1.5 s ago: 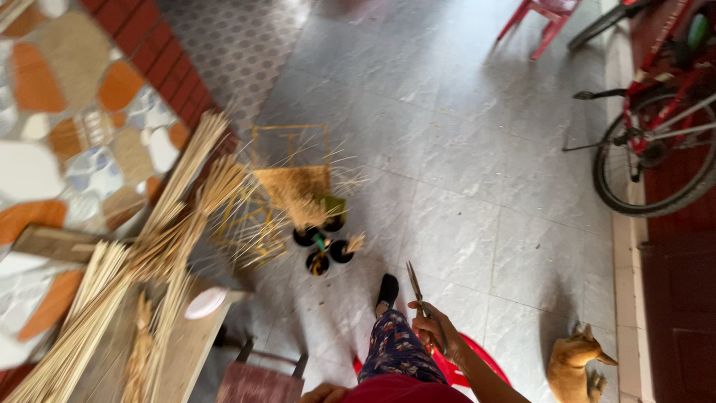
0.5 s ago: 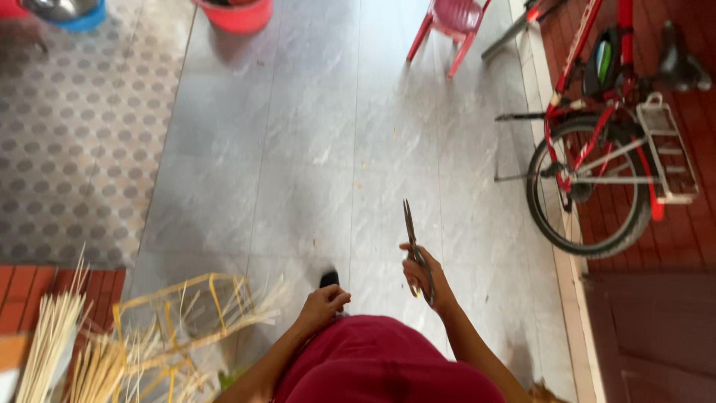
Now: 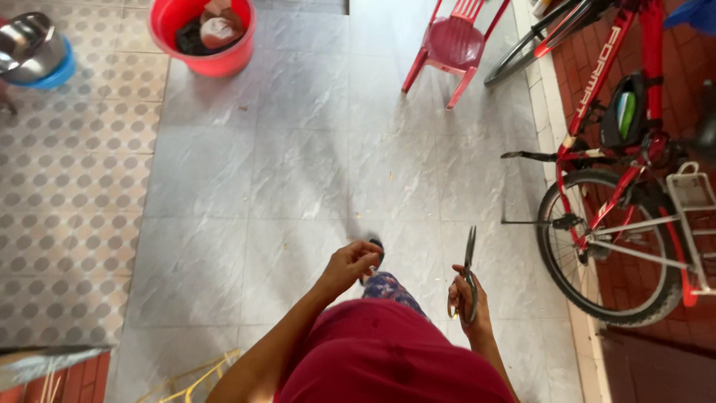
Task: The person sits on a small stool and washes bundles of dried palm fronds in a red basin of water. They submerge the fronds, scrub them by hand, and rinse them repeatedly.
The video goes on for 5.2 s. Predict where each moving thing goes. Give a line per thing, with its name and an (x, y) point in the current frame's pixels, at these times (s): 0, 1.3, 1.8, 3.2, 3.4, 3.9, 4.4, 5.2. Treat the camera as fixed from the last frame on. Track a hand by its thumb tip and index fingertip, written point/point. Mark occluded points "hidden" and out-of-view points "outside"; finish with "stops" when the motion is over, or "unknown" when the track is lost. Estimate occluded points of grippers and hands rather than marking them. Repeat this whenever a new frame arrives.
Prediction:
metal scissors: (465, 274) outside outside outside outside outside outside outside
left hand: (370, 255)/(375, 252) outside outside outside outside outside outside outside
right hand: (458, 276)/(454, 267) outside outside outside outside outside outside outside

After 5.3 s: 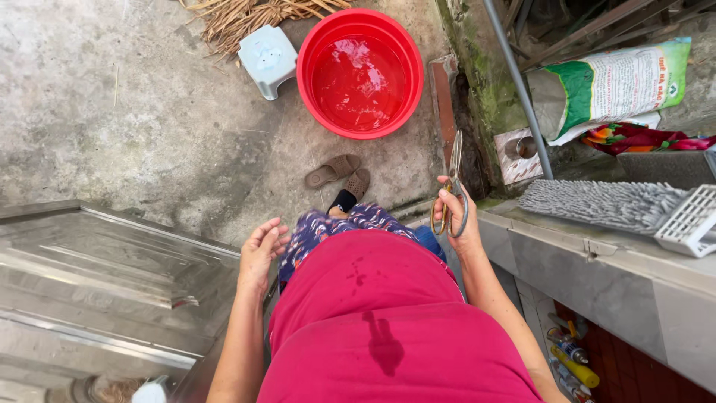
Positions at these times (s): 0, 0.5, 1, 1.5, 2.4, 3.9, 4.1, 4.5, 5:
metal scissors: (452, 185) (474, 195) (463, 199) (427, 173) (414, 130) (409, 108) (413, 123) (395, 105) (375, 155)
small light blue plastic stool: (268, 58) (268, 58) (268, 58) (268, 58) (268, 58) (268, 58) (268, 58) (268, 58) (217, 13)
left hand: (273, 230)/(277, 220) (282, 158)/(287, 152) (288, 159)/(293, 153) (247, 124)/(254, 121) (228, 66)/(236, 65) outside outside/(248, 1) outside outside
right hand: (442, 193)/(439, 180) (466, 196)/(465, 187) (454, 200)/(452, 193) (422, 168)/(419, 165) (409, 122)/(408, 121) (407, 95)/(407, 96) (410, 111)/(410, 113) (390, 94)/(392, 100) (375, 145)/(380, 163)

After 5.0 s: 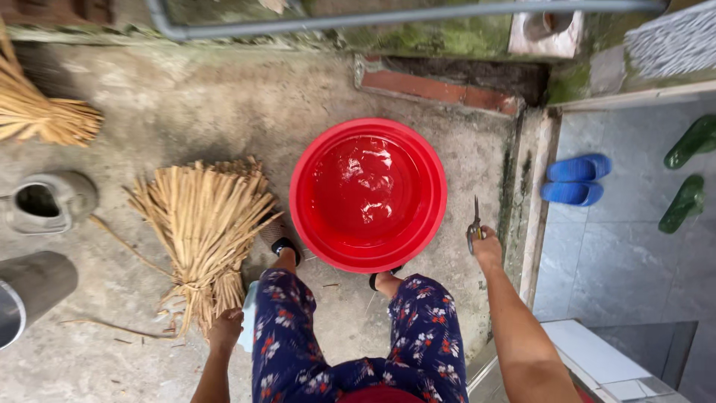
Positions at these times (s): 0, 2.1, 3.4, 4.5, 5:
small light blue plastic stool: (249, 317) hidden hidden hidden (336, 276)
tied bundle of long dried palm fronds: (34, 106) (55, 114) (230, 135) (348, 187) (357, 182)
left hand: (245, 302)/(244, 299) (13, 93)/(5, 108) (226, 171)/(231, 161) (246, 273)/(241, 276) (265, 270)/(255, 267)
right hand: (466, 224)/(483, 219) (403, 146)/(408, 114) (296, 169)/(288, 136) (353, 196)/(355, 175) (360, 186)/(368, 163)

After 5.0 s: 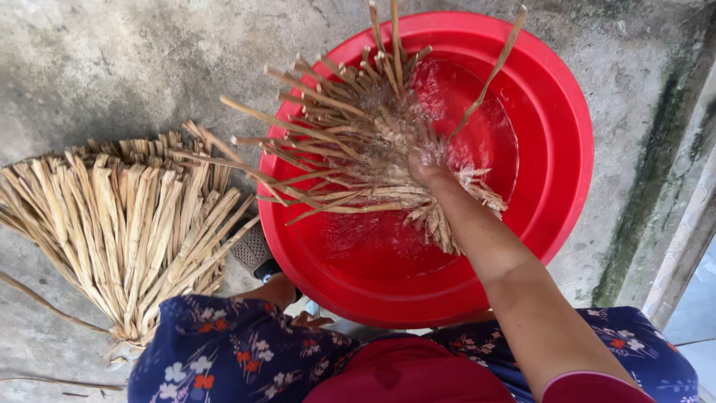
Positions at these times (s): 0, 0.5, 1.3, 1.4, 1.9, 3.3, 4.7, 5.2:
tied bundle of long dried palm fronds: (386, 151) (385, 141) (430, 151) (423, 144) (365, 132) (371, 137) (377, 131) (377, 144)
fan-shaped bundle of dried palm fronds: (123, 235) (123, 235) (67, 229) (51, 238) (81, 263) stops
left hand: (253, 295)/(238, 290) (221, 269)/(186, 253) (125, 249)/(46, 251) (119, 257)/(46, 261) (195, 386)/(162, 349) (244, 348)/(242, 303) (239, 347)/(230, 303) (236, 347)/(232, 300)
right hand: (390, 154)/(401, 114) (416, 203)/(391, 160) (454, 203)/(447, 177) (447, 195)/(441, 168) (335, 162)/(363, 104) (331, 115)/(368, 63) (377, 175)/(400, 135) (381, 226)/(397, 169)

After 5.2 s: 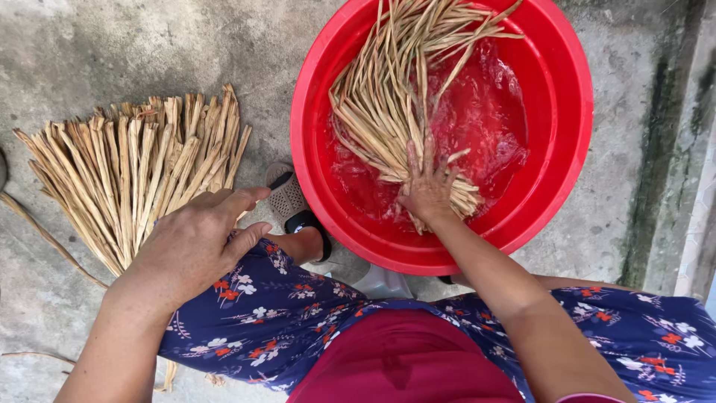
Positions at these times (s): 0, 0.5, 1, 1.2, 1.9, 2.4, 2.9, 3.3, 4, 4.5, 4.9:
tied bundle of long dried palm fronds: (394, 118) (401, 106) (471, 124) (504, 122) (538, 88) (410, 106) (406, 114) (388, 118) (400, 128) (396, 141) (395, 137)
left hand: (263, 230)/(263, 192) (269, 217)/(264, 184) (281, 207)/(277, 177) (285, 202)/(281, 170) (359, 224)/(359, 187) (413, 147)/(394, 128) (383, 121)/(389, 119) (406, 140)/(383, 120) (405, 153)/(385, 124) (372, 138)/(397, 123) (388, 141)/(405, 132)
right hand: (396, 201)/(412, 141) (410, 183)/(411, 140) (501, 176)/(490, 105) (541, 179)/(541, 93) (532, 158)/(616, 47) (422, 167)/(446, 120) (423, 163)/(428, 148) (387, 190)/(403, 166) (416, 180)/(417, 174) (446, 169)/(448, 160) (434, 179)/(437, 174)

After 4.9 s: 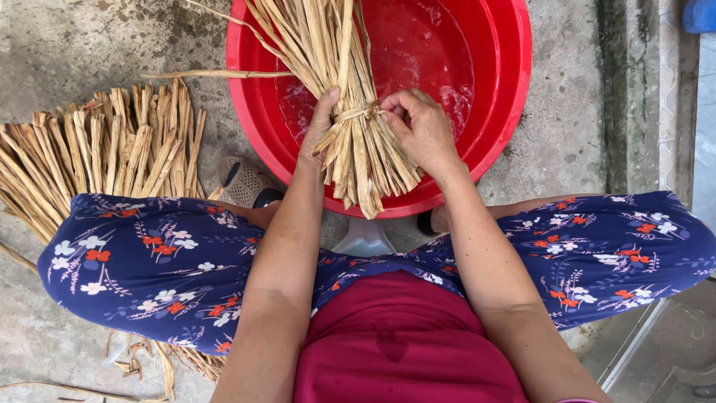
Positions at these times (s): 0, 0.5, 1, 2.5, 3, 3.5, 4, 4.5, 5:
tied bundle of long dried palm fronds: (341, 84) (338, 83) (343, 86) (344, 88) (341, 84) (344, 85) (351, 74) (320, 65) (180, 44)
left hand: (336, 89)/(354, 84) (337, 89)/(352, 83) (344, 91)/(350, 81) (346, 89)/(354, 84) (338, 88)/(350, 82) (348, 99)/(356, 92) (370, 89)/(370, 60) (344, 87)/(334, 44) (184, 37)/(165, 6)
right hand: (388, 118)/(390, 112) (404, 100)/(392, 93) (382, 126)/(387, 117) (426, 111)/(427, 110) (453, 86)/(438, 93) (362, 117)/(377, 91) (363, 110)/(394, 62) (351, 99)/(371, 44) (327, 101)/(328, 65)

